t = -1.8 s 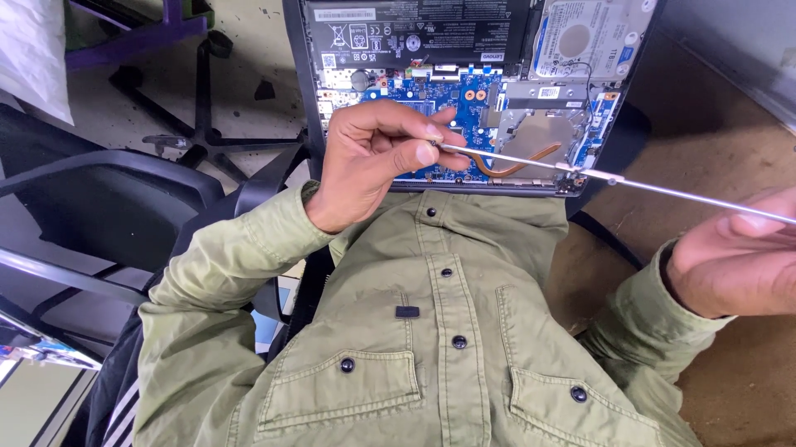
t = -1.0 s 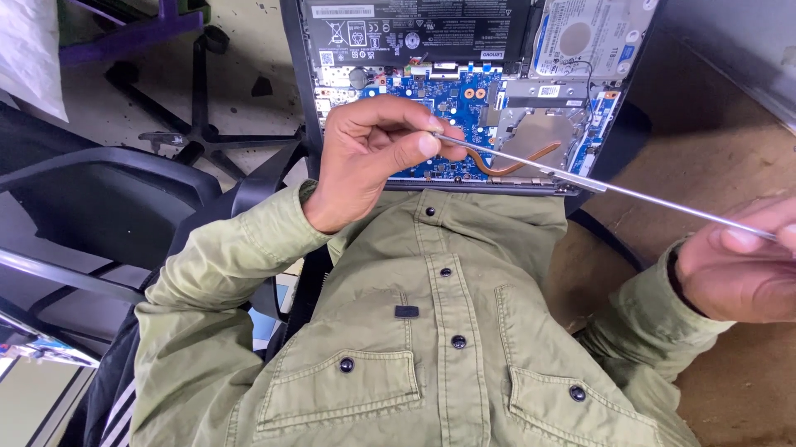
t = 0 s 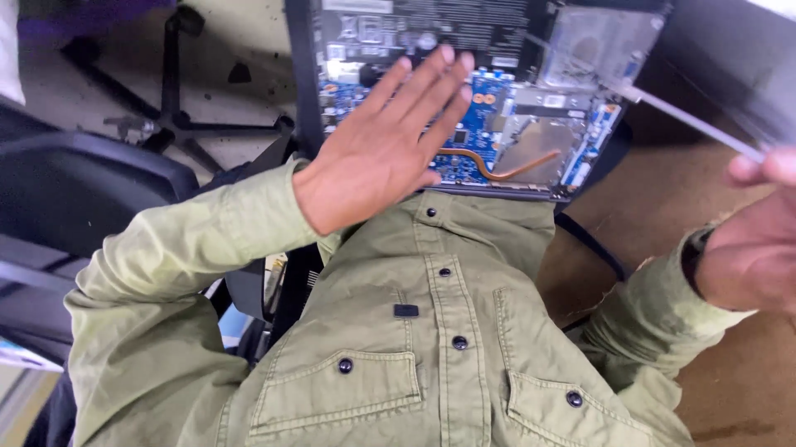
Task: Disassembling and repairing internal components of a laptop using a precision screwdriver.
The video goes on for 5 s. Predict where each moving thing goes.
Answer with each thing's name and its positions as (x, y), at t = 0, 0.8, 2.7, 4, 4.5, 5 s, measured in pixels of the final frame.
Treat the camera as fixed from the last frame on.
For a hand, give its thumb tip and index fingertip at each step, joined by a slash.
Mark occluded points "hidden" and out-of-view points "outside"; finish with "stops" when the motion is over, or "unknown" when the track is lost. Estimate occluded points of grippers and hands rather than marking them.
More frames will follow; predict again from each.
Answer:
long screwdriver with red handle: (690, 119) (437, 85) (302, 108) (320, 85) (469, 29) (495, 99)
left hand: (438, 184)/(467, 88) (338, 46)/(305, 34) (261, 80)/(272, 24) (284, 49)/(315, 40) unknown
right hand: outside/(767, 164) (506, 161)/(505, 82) (313, 117)/(374, 56) (262, 146)/(276, 81) (579, 49)/(547, 23) (659, 82)/(645, 65)

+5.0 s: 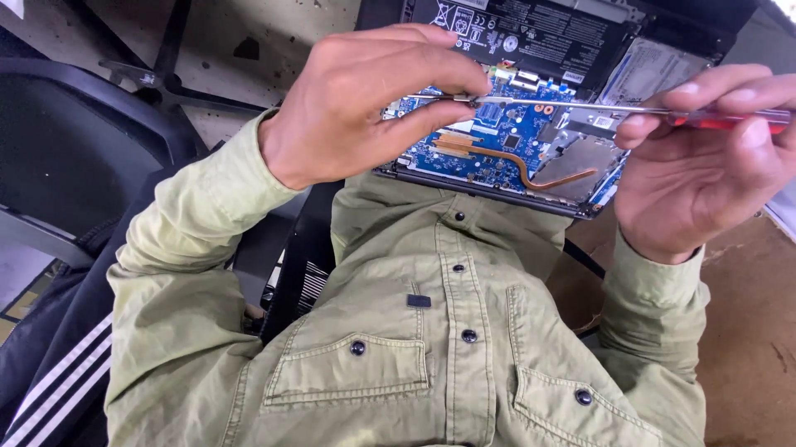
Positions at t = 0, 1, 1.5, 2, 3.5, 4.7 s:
long screwdriver with red handle: (622, 109) (639, 165) (623, 216) (695, 227) (657, 215) (654, 189)
left hand: (475, 111)/(482, 88) (504, 159)/(499, 158) (496, 197)/(501, 181) (491, 190)/(480, 172) (495, 148)/(486, 145) (482, 138)/(475, 140)
right hand: (755, 120)/(734, 106) (740, 158)/(702, 149) (784, 224)/(737, 205) unknown

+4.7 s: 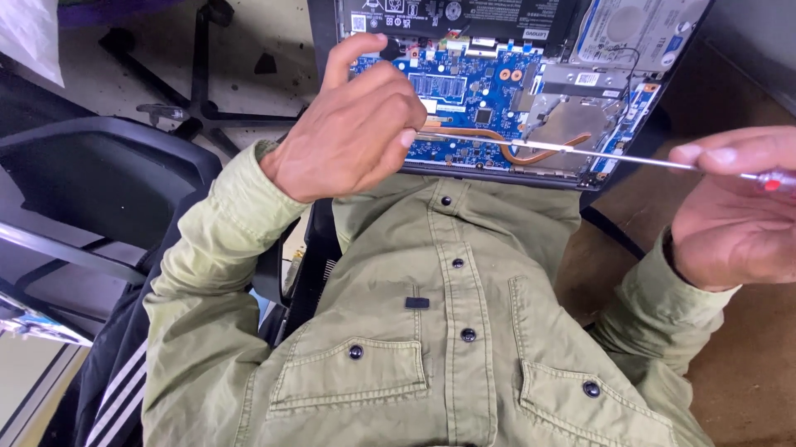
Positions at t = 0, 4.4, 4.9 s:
long screwdriver with red handle: (616, 156) (744, 59) (718, 57)
right hand: outside/(724, 170) (781, 131)/(741, 72) (742, 120)/(700, 114)

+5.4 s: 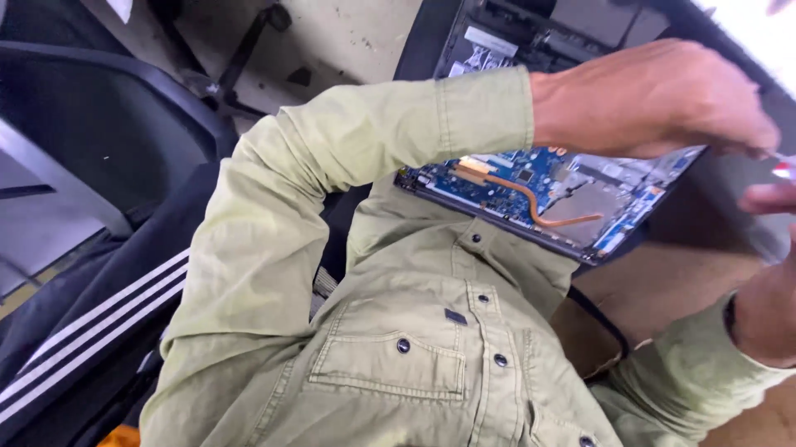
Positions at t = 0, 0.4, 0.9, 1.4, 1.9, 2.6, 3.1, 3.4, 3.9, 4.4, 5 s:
long screwdriver with red handle: (777, 163) outside outside outside (757, 272) (753, 271) (751, 270) (744, 265) (730, 255) (713, 239) (718, 227)
left hand: (728, 142)/(736, 155) (748, 149)/(765, 164) (741, 176)/outside (697, 208)/(739, 191) (660, 232)/(680, 218) (667, 207)/(663, 213) (603, 183)/(617, 176) (603, 183)/(612, 163) (611, 171)/(610, 168) (605, 146)/(609, 142) (606, 151)/(611, 140)
right hand: outside/(773, 190) outside outside outside outside outside outside outside outside outside outside

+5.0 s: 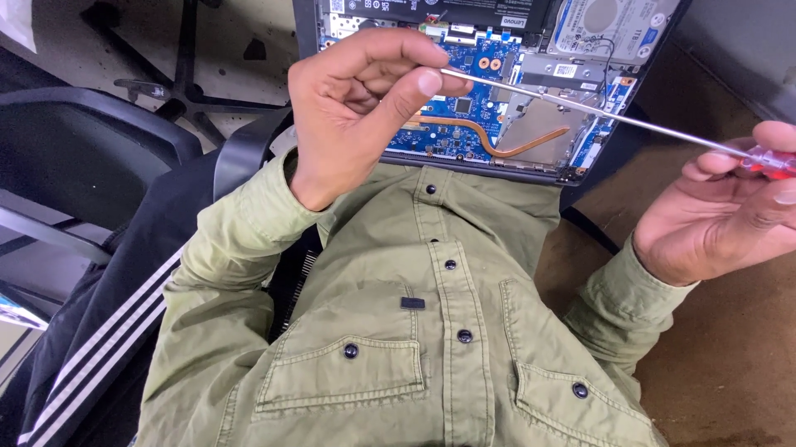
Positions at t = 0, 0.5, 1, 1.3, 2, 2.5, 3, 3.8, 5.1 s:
long screwdriver with red handle: (628, 120) (618, 240) (523, 256) (514, 249) (502, 253) (435, 269) (412, 282) (418, 278) (423, 250)
left hand: (437, 76)/(440, 59) (361, 133)/(383, 72) (355, 112)/(355, 79) (363, 104)/(344, 83) (363, 104)/(358, 82) (418, 255)/(435, 237) (416, 257)/(449, 253) (417, 247)/(435, 249) (421, 243)/(444, 243)
right hand: outside/(777, 153) (764, 339)/(715, 276) (573, 324)/(597, 301) (554, 314)/(589, 293) (533, 318)/(557, 299) (403, 279)/(462, 284) (412, 320)/(398, 304) (414, 317)/(404, 301) (390, 319)/(422, 307)

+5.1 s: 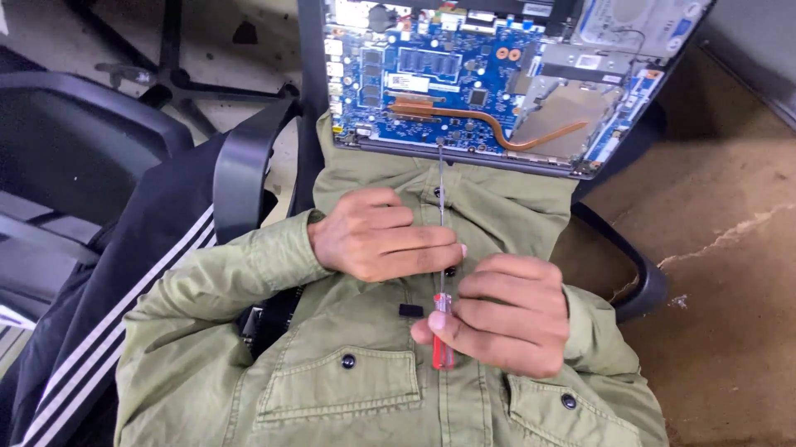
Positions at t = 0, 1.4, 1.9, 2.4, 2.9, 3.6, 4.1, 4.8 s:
long screwdriver with red handle: (443, 261) (486, 251) (480, 207) (465, 211) (456, 206) (492, 192) (490, 186) (424, 184)
left hand: (440, 253)/(463, 252) (406, 234)/(401, 217) (393, 225)/(388, 204) (379, 201)/(377, 205) (314, 185)/(331, 180) (307, 153)/(324, 146) (306, 148)/(325, 137) (230, 140)/(266, 113)
right hand: (412, 331)/(444, 321) (538, 273)/(545, 255) (546, 210)/(546, 198) (533, 222)/(526, 213) (555, 215)/(548, 209) (647, 239)/(636, 218) (627, 228)/(635, 213) (580, 257)/(595, 228)

